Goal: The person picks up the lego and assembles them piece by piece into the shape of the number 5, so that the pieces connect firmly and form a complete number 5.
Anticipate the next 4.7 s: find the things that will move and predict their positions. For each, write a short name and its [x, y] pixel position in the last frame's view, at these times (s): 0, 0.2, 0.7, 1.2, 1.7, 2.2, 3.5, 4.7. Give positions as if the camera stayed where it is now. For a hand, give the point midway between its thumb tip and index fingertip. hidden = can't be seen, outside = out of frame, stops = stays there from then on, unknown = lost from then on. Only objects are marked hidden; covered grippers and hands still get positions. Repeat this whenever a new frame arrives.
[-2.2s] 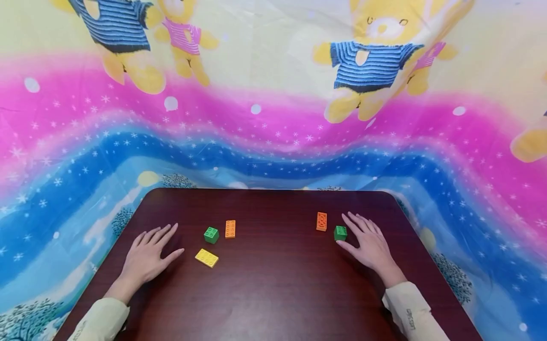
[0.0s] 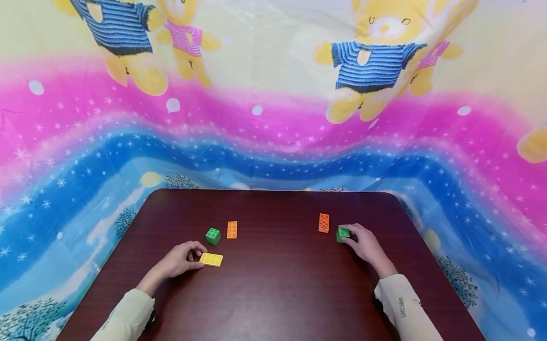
flat yellow lego plate: [211, 260] [211, 259] [220, 257] [245, 257] [267, 259] [270, 261] [268, 265] [268, 265]
left hand: [206, 261] [206, 261] [215, 260] [240, 260] [262, 262] [265, 264] [263, 269] [263, 268]

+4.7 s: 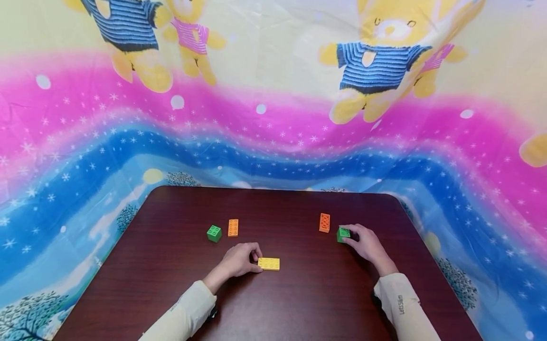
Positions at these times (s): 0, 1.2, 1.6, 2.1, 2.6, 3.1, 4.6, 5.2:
green square lego brick: [343, 234] [326, 234] [312, 238] [296, 247] [284, 252] [279, 255] [275, 258] [275, 259]
right hand: [346, 233] [327, 234] [314, 238] [296, 247] [284, 253] [279, 257] [275, 260] [274, 261]

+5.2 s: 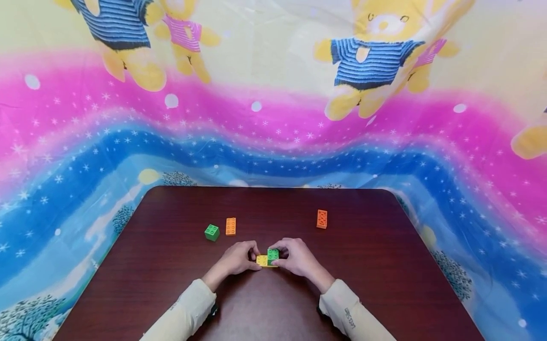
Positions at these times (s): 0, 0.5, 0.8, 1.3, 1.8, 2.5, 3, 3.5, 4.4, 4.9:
right hand: [272, 258] [273, 259] [272, 259] [273, 259] [272, 259] [272, 259] [277, 255] [305, 221] [318, 215] [319, 216]

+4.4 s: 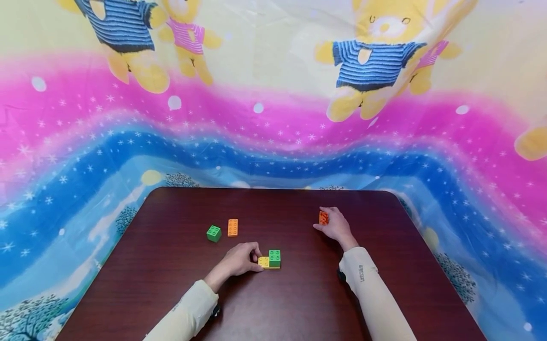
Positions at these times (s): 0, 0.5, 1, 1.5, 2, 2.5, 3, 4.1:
thick orange lego brick: [323, 218] [323, 218] [325, 217] [323, 220] [316, 223] [311, 225] [309, 226] [303, 231]
right hand: [320, 216] [321, 217] [323, 217] [320, 221] [317, 219] [312, 220] [311, 223] [306, 231]

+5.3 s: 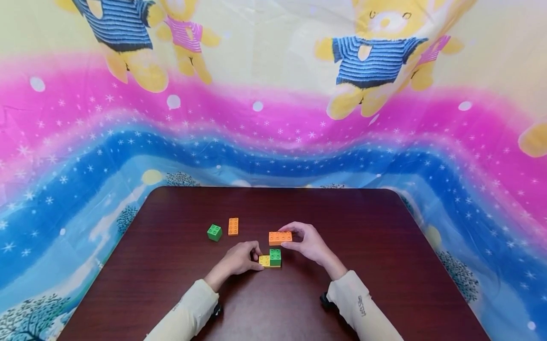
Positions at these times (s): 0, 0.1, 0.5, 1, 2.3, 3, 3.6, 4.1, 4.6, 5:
thick orange lego brick: [280, 238] [279, 239] [275, 245] [270, 249] stops
right hand: [282, 238] [282, 239] [277, 246] [274, 251] stops

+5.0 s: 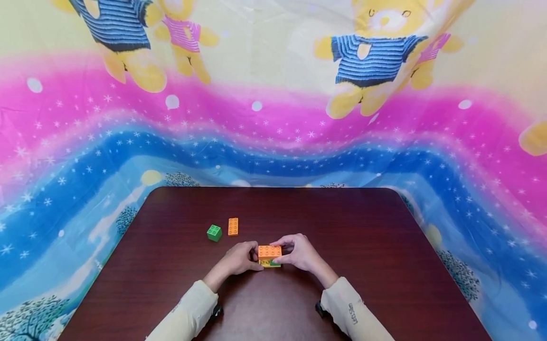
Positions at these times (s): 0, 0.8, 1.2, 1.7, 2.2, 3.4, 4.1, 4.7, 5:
green square lego brick: [215, 233] [215, 233] [215, 233] [215, 233] [215, 233] [217, 231] [235, 229] [249, 234] [255, 239]
left hand: [262, 265] [262, 264] [254, 243] [224, 222] [218, 227] [220, 228] [237, 226] [253, 232] [259, 237]

